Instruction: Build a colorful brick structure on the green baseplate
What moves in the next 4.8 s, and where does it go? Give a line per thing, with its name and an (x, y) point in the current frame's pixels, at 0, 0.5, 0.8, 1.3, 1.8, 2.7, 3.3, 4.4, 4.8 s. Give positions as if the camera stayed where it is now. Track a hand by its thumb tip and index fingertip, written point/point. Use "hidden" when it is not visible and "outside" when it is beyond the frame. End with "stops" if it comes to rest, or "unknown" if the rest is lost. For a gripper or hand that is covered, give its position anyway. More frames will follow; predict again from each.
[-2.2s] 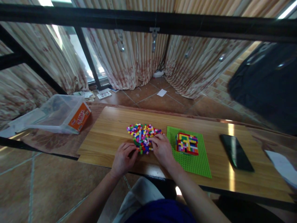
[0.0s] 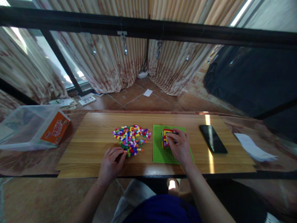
right hand: (168, 137)/(166, 135) (169, 136)/(167, 136) (170, 136)/(167, 136) (163, 136)/(159, 135) (137, 136)/(136, 137) (139, 138)/(139, 138) (139, 139)/(137, 137) (168, 135)/(162, 132) (166, 135)/(161, 132)

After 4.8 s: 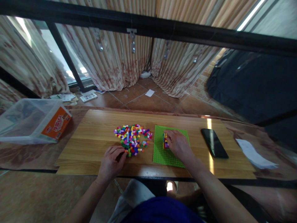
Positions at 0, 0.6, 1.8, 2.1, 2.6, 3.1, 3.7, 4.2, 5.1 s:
left hand: (126, 154)/(127, 152) (126, 154)/(127, 152) (126, 153)/(127, 152) (126, 153)/(126, 153) (129, 153)/(129, 151) (144, 142)/(144, 141) (169, 135)/(168, 127) (170, 137)/(171, 129) (171, 134)/(173, 131)
right hand: (168, 137)/(163, 133) (169, 138)/(163, 134) (167, 134)/(165, 134) (180, 134)/(176, 131) (198, 147)/(194, 146) stops

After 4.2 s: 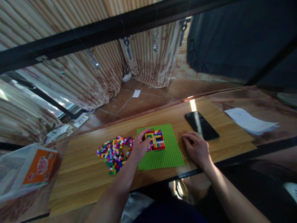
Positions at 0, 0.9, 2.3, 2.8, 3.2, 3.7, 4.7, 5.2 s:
left hand: (150, 139)/(151, 130) (150, 135)/(152, 132) (142, 133)/(145, 129) (143, 154)/(143, 146) (151, 175)/(152, 165) (155, 171)/(155, 162) (155, 175)/(156, 169) (118, 184)/(121, 179)
right hand: (185, 138)/(181, 137) (184, 138)/(182, 138) (184, 138)/(182, 138) (184, 139)/(182, 138) (184, 139)/(183, 138) (185, 138)/(185, 136) (128, 159)/(125, 160) (109, 160)/(108, 159)

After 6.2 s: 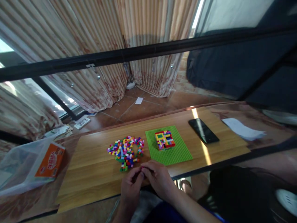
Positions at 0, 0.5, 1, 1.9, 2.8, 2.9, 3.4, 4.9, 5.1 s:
small purple brick: (142, 167) (164, 150) (165, 136) (166, 135) hidden hidden hidden hidden hidden
small magenta brick: (141, 169) (152, 165) (149, 164) (150, 163) (151, 164) (150, 165) (165, 147) (169, 136) (170, 137)
left hand: (144, 172)/(145, 170) (154, 168)/(154, 168) (150, 166)/(151, 165) (151, 166)/(152, 165) (150, 168)/(152, 166) (150, 168)/(152, 166) (152, 168)/(152, 167) stops
right hand: (143, 169)/(138, 169) (167, 153)/(162, 152) (167, 137)/(164, 138) (167, 136)/(166, 135) (153, 167)/(150, 166) (152, 167)/(150, 167) (167, 148)/(164, 148) (169, 136)/(168, 133) (169, 136)/(169, 133)

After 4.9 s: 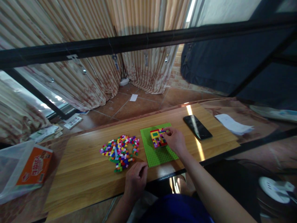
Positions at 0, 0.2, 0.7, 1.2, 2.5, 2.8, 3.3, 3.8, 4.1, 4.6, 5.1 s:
small dark red brick: hidden hidden hidden (136, 144) (165, 133) (164, 132) (165, 133) (166, 133) (166, 132) (165, 133) hidden
right hand: (164, 134)/(162, 131) (164, 134)/(164, 130) (145, 149)/(140, 149) (139, 147)/(136, 148) (167, 135)/(163, 132) (165, 134)/(163, 130) (165, 134)/(164, 130) (166, 134)/(164, 130) (166, 134)/(164, 130) (163, 136)/(162, 133) (138, 154)/(133, 157)

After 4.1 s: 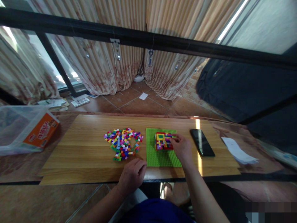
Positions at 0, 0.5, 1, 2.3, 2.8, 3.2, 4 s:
small toy brick: hidden hidden (136, 148) (173, 139) (172, 139) (173, 138) (164, 138)
right hand: (171, 139)/(171, 135) (169, 139)/(168, 137) (140, 150)/(135, 151) (174, 141)/(172, 139) (172, 140)/(171, 136) (173, 139)/(172, 136) (164, 139)/(162, 138)

